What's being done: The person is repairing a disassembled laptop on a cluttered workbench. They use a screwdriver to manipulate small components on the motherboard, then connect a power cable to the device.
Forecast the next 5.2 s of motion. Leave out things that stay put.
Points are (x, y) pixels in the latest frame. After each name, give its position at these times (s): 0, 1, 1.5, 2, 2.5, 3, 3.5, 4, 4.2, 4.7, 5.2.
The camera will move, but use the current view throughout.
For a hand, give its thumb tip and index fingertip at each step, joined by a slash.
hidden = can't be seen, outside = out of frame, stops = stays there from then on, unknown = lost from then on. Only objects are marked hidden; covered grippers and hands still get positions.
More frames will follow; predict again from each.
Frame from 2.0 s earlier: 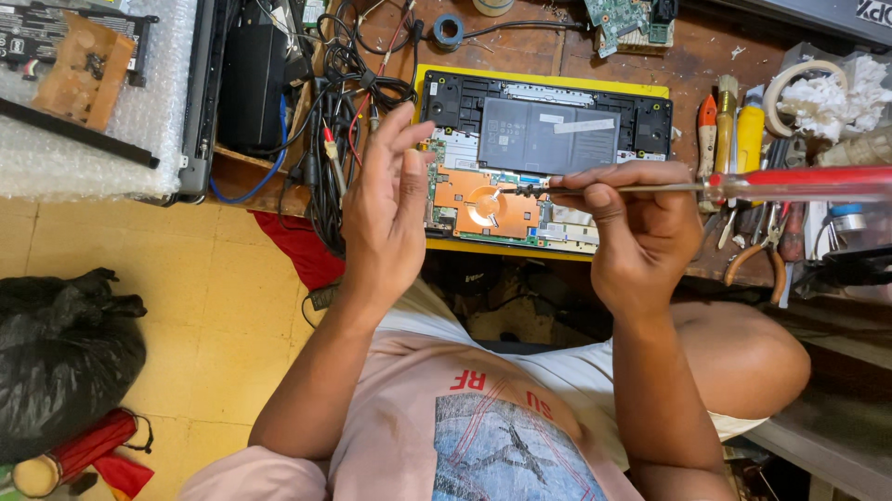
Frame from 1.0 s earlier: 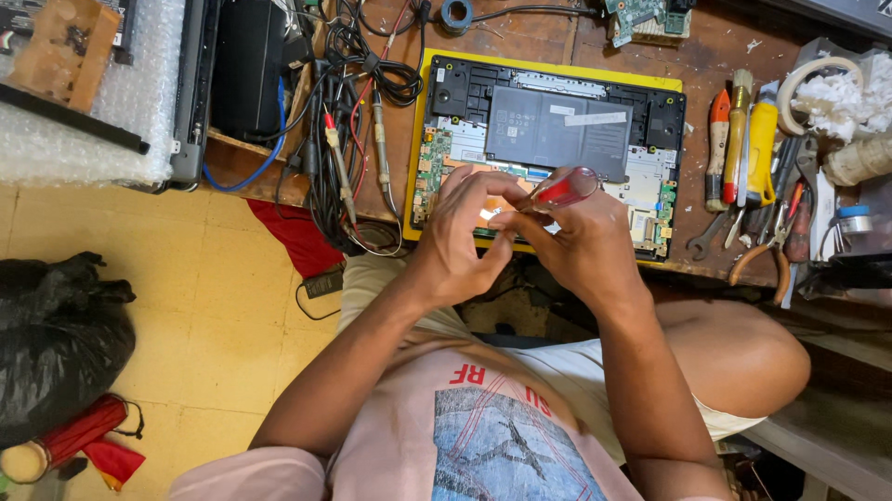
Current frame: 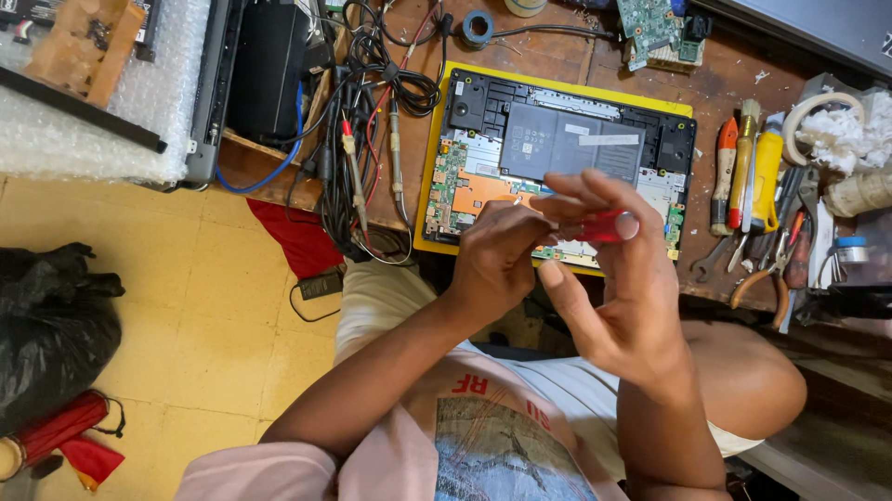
red-handled screwdriver: (583, 230) (690, 199) (718, 194) (721, 206) (715, 207) (713, 195) (686, 205) (696, 208) (707, 216) (707, 215) (724, 212)
left hand: (539, 232)/(555, 238) (527, 258)/(577, 231) (579, 240)/(586, 199) (570, 244)/(580, 217) (554, 238)/(576, 225) (554, 247)/(577, 249) (542, 233)/(548, 245) (574, 240)/(577, 233) (567, 234)/(574, 226) (547, 215)/(551, 215) (524, 155)/(525, 156)
right hand: (547, 264)/(570, 207) (675, 196)/(679, 187) (627, 216)/(624, 208) (631, 220)/(635, 212) (627, 223)/(631, 215) (619, 225)/(618, 217) (625, 218)/(621, 212) (621, 221)/(617, 215) (620, 222)/(619, 218) (624, 215)/(623, 213) (635, 197)/(636, 196)

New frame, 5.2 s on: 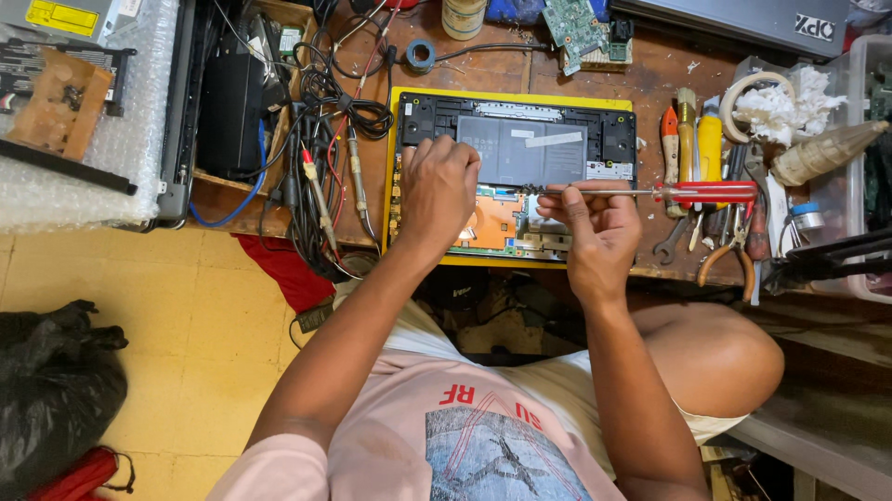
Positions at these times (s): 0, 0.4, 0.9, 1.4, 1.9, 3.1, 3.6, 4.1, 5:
red-handled screwdriver: (652, 192) (651, 191) (657, 193) (658, 194) (647, 198) (641, 197) (618, 202) (601, 199) (610, 189)
left hand: (471, 164)/(473, 165) (463, 161)/(472, 158) (430, 165)/(437, 162) (423, 171)/(430, 169) (402, 185)/(411, 178) (392, 187)/(405, 176) (388, 189)/(401, 178) (388, 190)/(399, 178) (467, 159)/(468, 158)
right hand: (572, 189)/(573, 189) (569, 188)/(570, 189) (594, 184)/(587, 183) (608, 184)/(589, 184) (585, 191)/(577, 189) (582, 193)/(574, 192) (560, 198)/(554, 197) (542, 198)/(537, 197) (556, 184)/(550, 184)

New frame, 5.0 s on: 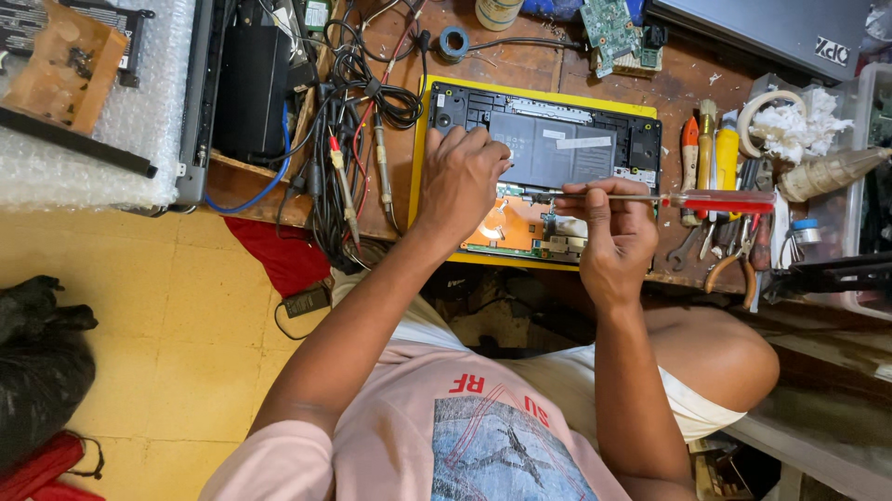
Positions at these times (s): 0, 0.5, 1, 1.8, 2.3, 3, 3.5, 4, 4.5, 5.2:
red-handled screwdriver: (659, 199) (615, 189) (556, 157) (548, 158) (558, 151) (567, 150) (592, 149) (572, 135) (545, 147) (550, 122)
left hand: (506, 155)/(505, 154) (497, 163)/(503, 156) (510, 178)/(526, 159) (524, 181)/(529, 193) (526, 179)/(532, 190) (473, 199)/(486, 188) (471, 201)/(487, 192) (470, 203)/(484, 191) (479, 189)/(493, 168) (532, 171)/(539, 127)
right hand: (605, 190)/(596, 189) (563, 189)/(560, 195) (525, 171)/(518, 151) (535, 169)/(527, 156) (540, 166)/(533, 173) (536, 169)/(527, 161) (550, 168)/(538, 163) (536, 152)/(526, 148) (510, 161)/(522, 159) (545, 115)/(565, 109)

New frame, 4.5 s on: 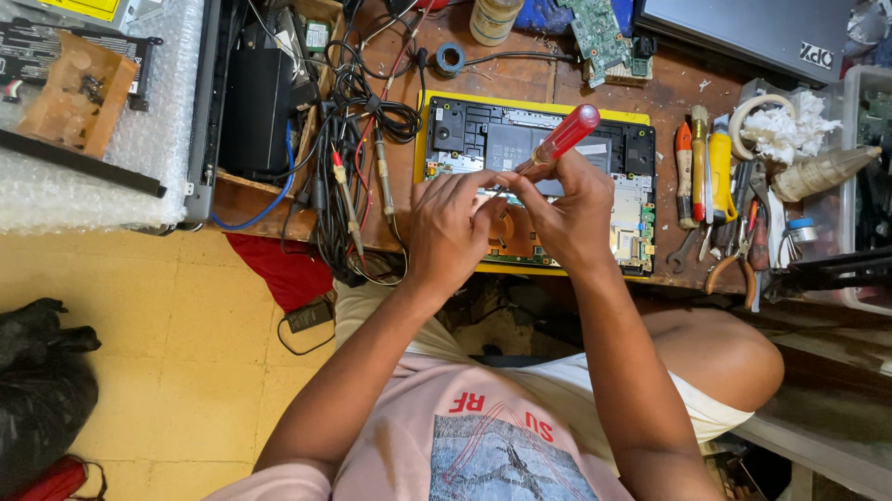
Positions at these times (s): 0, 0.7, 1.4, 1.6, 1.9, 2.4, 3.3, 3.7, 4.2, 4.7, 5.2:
red-handled screwdriver: (544, 157) (549, 134) (638, 137) (652, 141) (671, 154) (701, 164) (688, 160) (594, 171) (584, 168) (576, 166) (569, 165)
left hand: (481, 200)/(494, 179) (532, 181)/(538, 139) (488, 173)/(494, 162) (498, 166)/(503, 166) (501, 163)/(502, 166) (509, 165)/(517, 164) (511, 178)/(516, 177) (483, 174)/(484, 152) (514, 189)/(529, 173) (528, 191)/(537, 206) (546, 186)/(548, 180)
right hand: (510, 171)/(522, 170) (544, 127)/(563, 121) (609, 140)/(622, 124) (627, 144)/(639, 129) (642, 151)/(658, 140) (680, 155)/(696, 152) (669, 159)/(684, 155) (575, 175)/(584, 161) (566, 174)/(578, 158) (554, 181)/(580, 109) (538, 161)/(589, 148)

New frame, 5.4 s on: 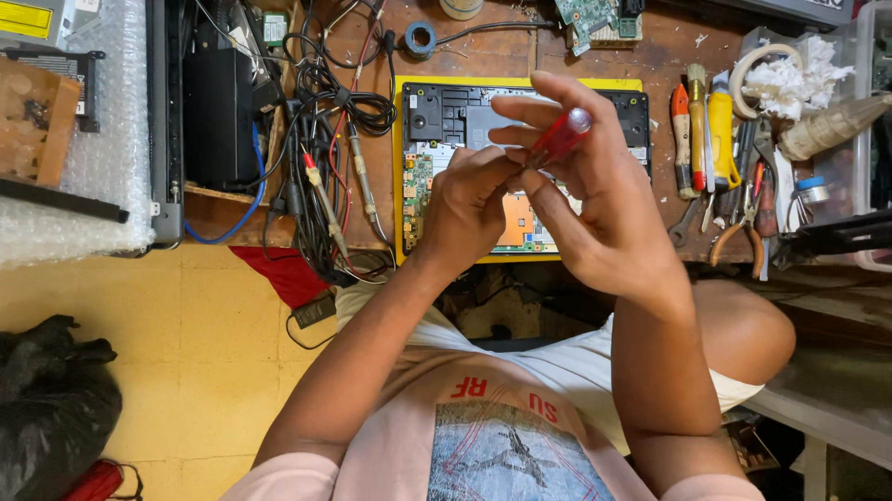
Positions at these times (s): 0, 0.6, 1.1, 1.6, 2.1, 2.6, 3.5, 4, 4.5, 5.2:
red-handled screwdriver: (538, 156) (538, 149) (554, 150) (489, 147) (502, 164) (499, 174) (493, 165) (466, 175) (484, 178) (498, 184)
left hand: (504, 176)/(525, 180) (489, 179)/(511, 188) (419, 191)/(436, 173) (412, 208)/(417, 174) (425, 211)/(429, 186) (468, 199)/(468, 202) (469, 196)/(477, 211) (470, 202)/(477, 197) (468, 197)/(466, 210) (386, 195)/(380, 165)
right hand: (522, 177)/(535, 86) (539, 158)/(529, 142) (520, 167)/(518, 156) (470, 161)/(467, 161) (482, 180)/(481, 179) (453, 204)/(456, 153) (509, 132)/(491, 152) (474, 186)/(452, 176) (451, 198)/(468, 203) (463, 205)/(459, 190)

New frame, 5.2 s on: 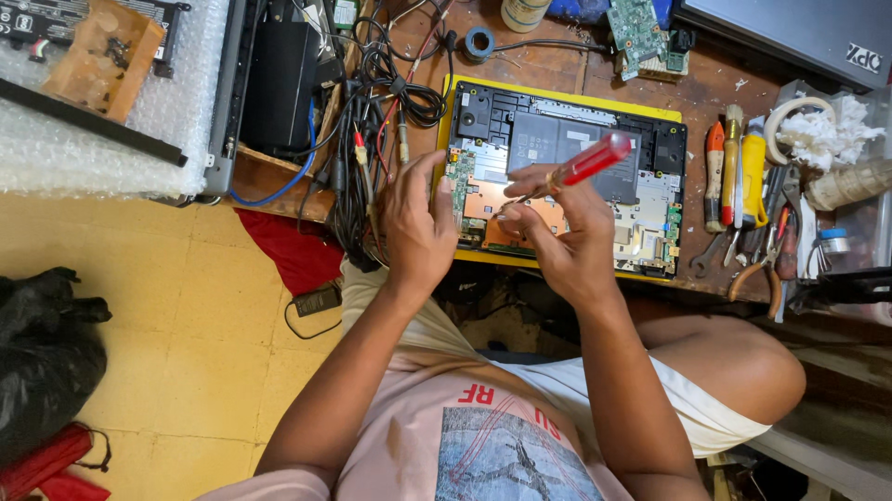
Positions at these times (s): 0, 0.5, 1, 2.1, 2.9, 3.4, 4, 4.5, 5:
red-handled screwdriver: (555, 181) (556, 179) (589, 126) (505, 112) (508, 116) (681, 122) (703, 147) (699, 155) (680, 162)
left hand: (436, 180)/(435, 151) (463, 189)/(447, 152) (460, 189)/(447, 152) (457, 178)/(510, 132) (490, 148)/(502, 151) (487, 167)/(492, 141) (508, 184)/(516, 171) (508, 188)/(512, 191) (509, 194)/(512, 190)
right hand: (516, 198)/(516, 182) (523, 189)/(517, 185) (544, 143)/(536, 137) (497, 106)/(493, 51) (467, 118)/(505, 112) (646, 121)/(651, 117) (661, 142)/(665, 141) (663, 150)/(667, 150) (643, 158)/(648, 160)

